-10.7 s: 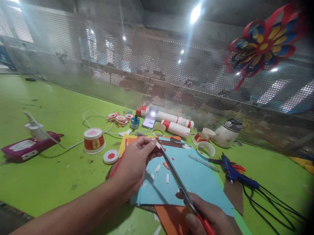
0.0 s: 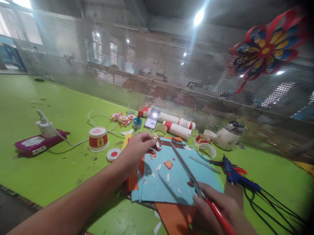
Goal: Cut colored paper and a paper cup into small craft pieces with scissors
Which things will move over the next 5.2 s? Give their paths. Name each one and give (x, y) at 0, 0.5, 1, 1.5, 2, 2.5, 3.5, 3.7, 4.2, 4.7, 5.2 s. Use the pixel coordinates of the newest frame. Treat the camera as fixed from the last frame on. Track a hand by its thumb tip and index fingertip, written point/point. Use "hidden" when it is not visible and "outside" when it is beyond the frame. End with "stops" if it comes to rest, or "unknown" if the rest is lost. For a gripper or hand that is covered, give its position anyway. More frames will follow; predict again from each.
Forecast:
scissors with red and yellow handles: (197, 187) (196, 175) (195, 177) (198, 170) stops
small white paper piece: (158, 144) (169, 155) (173, 163) (176, 169) (179, 171) (179, 172) (178, 175) (179, 175) (178, 176) (177, 176) (174, 169)
left hand: (161, 140)/(157, 144) (172, 152)/(167, 155) (175, 158)/(171, 161) (179, 163)/(175, 170) (181, 166)/(177, 171) (181, 166)/(177, 171) (183, 170)/(177, 173) (183, 170)/(178, 174) (183, 171)/(177, 175) (185, 173)/(177, 177) (179, 166)/(172, 168)
right hand: (193, 196)/(186, 188) (193, 175)/(196, 171) (194, 170)/(194, 163) (178, 176)/(174, 181) (180, 179)/(176, 184) (181, 181)/(176, 185) (180, 184)/(178, 193) (180, 185)/(177, 189) (179, 185)/(177, 191) (179, 185)/(175, 190) (175, 224)/outside

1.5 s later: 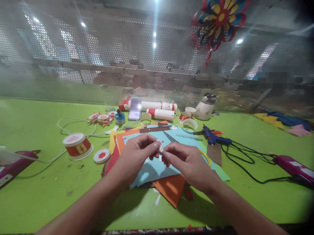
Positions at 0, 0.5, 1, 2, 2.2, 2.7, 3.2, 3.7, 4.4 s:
left hand: (162, 143)/(160, 150) (164, 145)/(162, 150) (164, 145)/(161, 150) (166, 147)/(162, 152) (165, 147)/(163, 152) (166, 149)/(162, 154) (167, 149)/(162, 155) (162, 145)/(158, 149) (165, 147)/(162, 151)
right hand: (164, 154)/(161, 160) (165, 156)/(163, 161) (166, 157)/(163, 162) (166, 160)/(166, 168) (165, 161)/(164, 165) (166, 161)/(165, 167) (165, 161)/(163, 166) (167, 192)/(174, 201) (171, 148)/(171, 151)

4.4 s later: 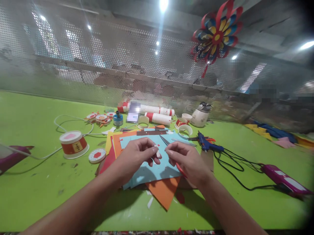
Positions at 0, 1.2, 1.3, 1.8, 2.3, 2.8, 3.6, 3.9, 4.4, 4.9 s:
small white paper piece: (158, 153) (154, 149) (147, 140) (158, 154) (140, 134) (140, 133) (157, 156) (158, 157) (159, 156) (162, 157)
left hand: (161, 148)/(158, 152) (156, 144)/(154, 152) (152, 140)/(148, 146) (160, 153)/(159, 157) (144, 137)/(141, 138) (143, 136)/(140, 137) (158, 158)/(159, 161) (162, 156)/(160, 165) (161, 158)/(160, 162) (164, 161)/(162, 167)
right hand: (166, 151)/(166, 153) (164, 146)/(162, 148) (165, 145)/(163, 146) (156, 145)/(155, 144) (147, 149)/(146, 145) (146, 156)/(144, 154) (161, 156)/(157, 151) (161, 156)/(157, 152) (160, 154)/(160, 153) (161, 158)/(159, 155)

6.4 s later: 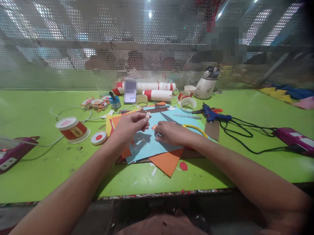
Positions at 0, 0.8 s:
small white paper piece: (148, 116) (159, 126)
left hand: (153, 119)/(152, 119) (163, 130)/(159, 127)
right hand: (156, 138)/(155, 135) (159, 126)/(162, 129)

